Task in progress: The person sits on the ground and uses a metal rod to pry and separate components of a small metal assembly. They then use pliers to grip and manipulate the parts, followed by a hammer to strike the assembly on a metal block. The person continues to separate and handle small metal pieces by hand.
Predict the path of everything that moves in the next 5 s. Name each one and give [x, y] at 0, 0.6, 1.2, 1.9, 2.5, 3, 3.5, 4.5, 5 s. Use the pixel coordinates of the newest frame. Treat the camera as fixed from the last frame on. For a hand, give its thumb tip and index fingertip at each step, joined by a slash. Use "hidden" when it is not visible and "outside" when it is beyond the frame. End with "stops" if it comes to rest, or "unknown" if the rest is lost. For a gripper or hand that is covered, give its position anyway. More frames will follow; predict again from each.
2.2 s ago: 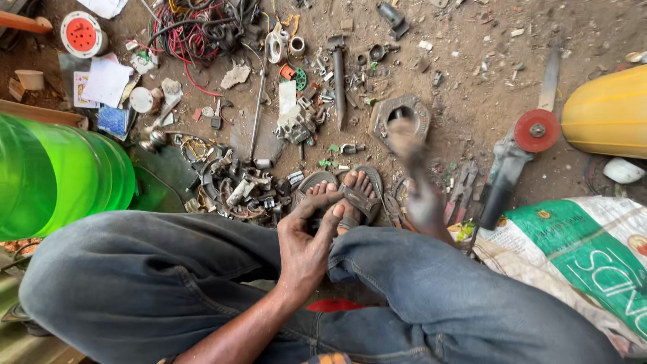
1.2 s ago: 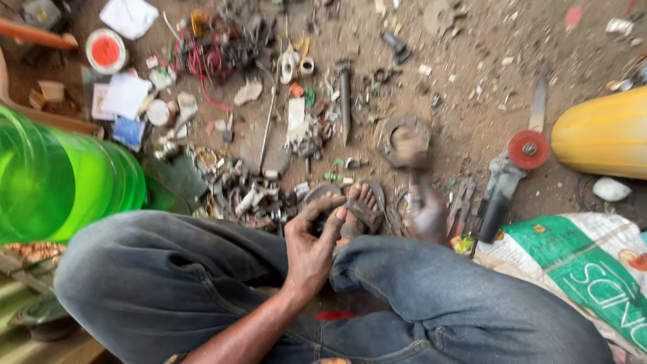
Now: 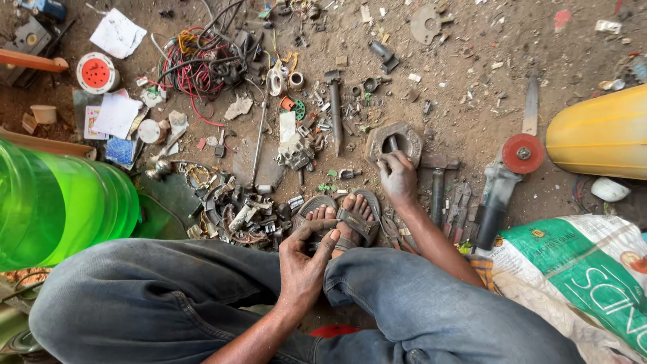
metal hammer: [438, 189] [438, 189] [438, 189] [438, 189] [438, 189] [438, 189] [422, 186] [422, 178] [413, 179]
small dark metal assembly: [313, 243] [377, 271] [395, 270] [387, 262] [359, 190] [367, 161] [351, 167] [341, 179] [341, 178]
left hand: [335, 235]/[332, 227] [409, 278]/[404, 252] [403, 272]/[406, 270] [396, 269]/[394, 269] [377, 196]/[374, 196] [382, 163]/[377, 168] [363, 157]/[363, 165] [349, 172]/[350, 179] [351, 172]/[352, 179]
right hand: [377, 158]/[378, 149] [423, 258]/[415, 243] [414, 277]/[416, 267] [404, 266]/[405, 252] [536, 195]/[531, 175] [429, 201]/[444, 199] [427, 215]/[433, 192] [420, 202]/[426, 178] [412, 200]/[422, 179]

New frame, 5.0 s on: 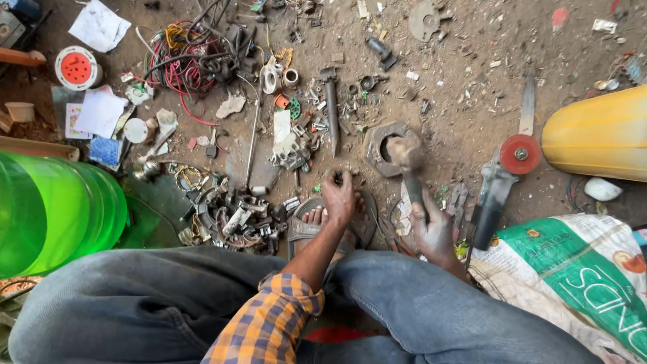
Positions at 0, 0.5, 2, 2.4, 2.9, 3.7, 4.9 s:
metal hammer: [411, 180] [439, 182] [438, 193] stops
small dark metal assembly: [338, 178] [355, 172] [414, 182] [412, 259] [409, 254] [405, 257] [388, 244]
left hand: [347, 172]/[348, 179] [369, 171]/[362, 169] [423, 187]/[420, 184] [424, 271]/[413, 281] [415, 269]/[411, 273] [410, 274]/[403, 263] [401, 249]/[394, 255]
right hand: [411, 202]/[421, 179] [432, 199]/[438, 186] [429, 190]/[425, 171] [439, 272]/[429, 261] [430, 260]/[424, 255] [411, 267]/[415, 254] [389, 199]/[386, 187]

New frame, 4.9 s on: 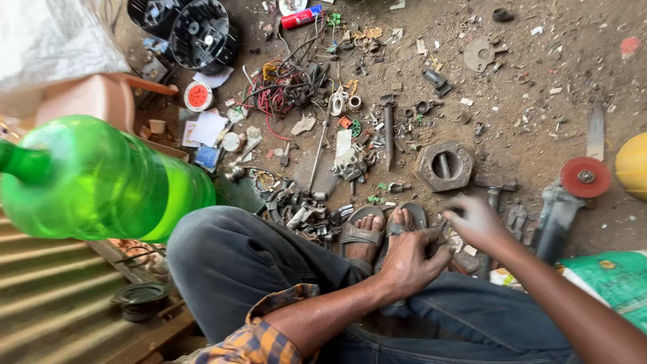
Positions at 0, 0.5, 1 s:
small dark metal assembly: [434, 244] [401, 219] [403, 242]
left hand: [445, 248]/[439, 256] [413, 218]/[416, 215] [414, 247]/[413, 249]
right hand: [438, 211]/[436, 201] [325, 201]/[331, 193] [432, 266]/[436, 259]

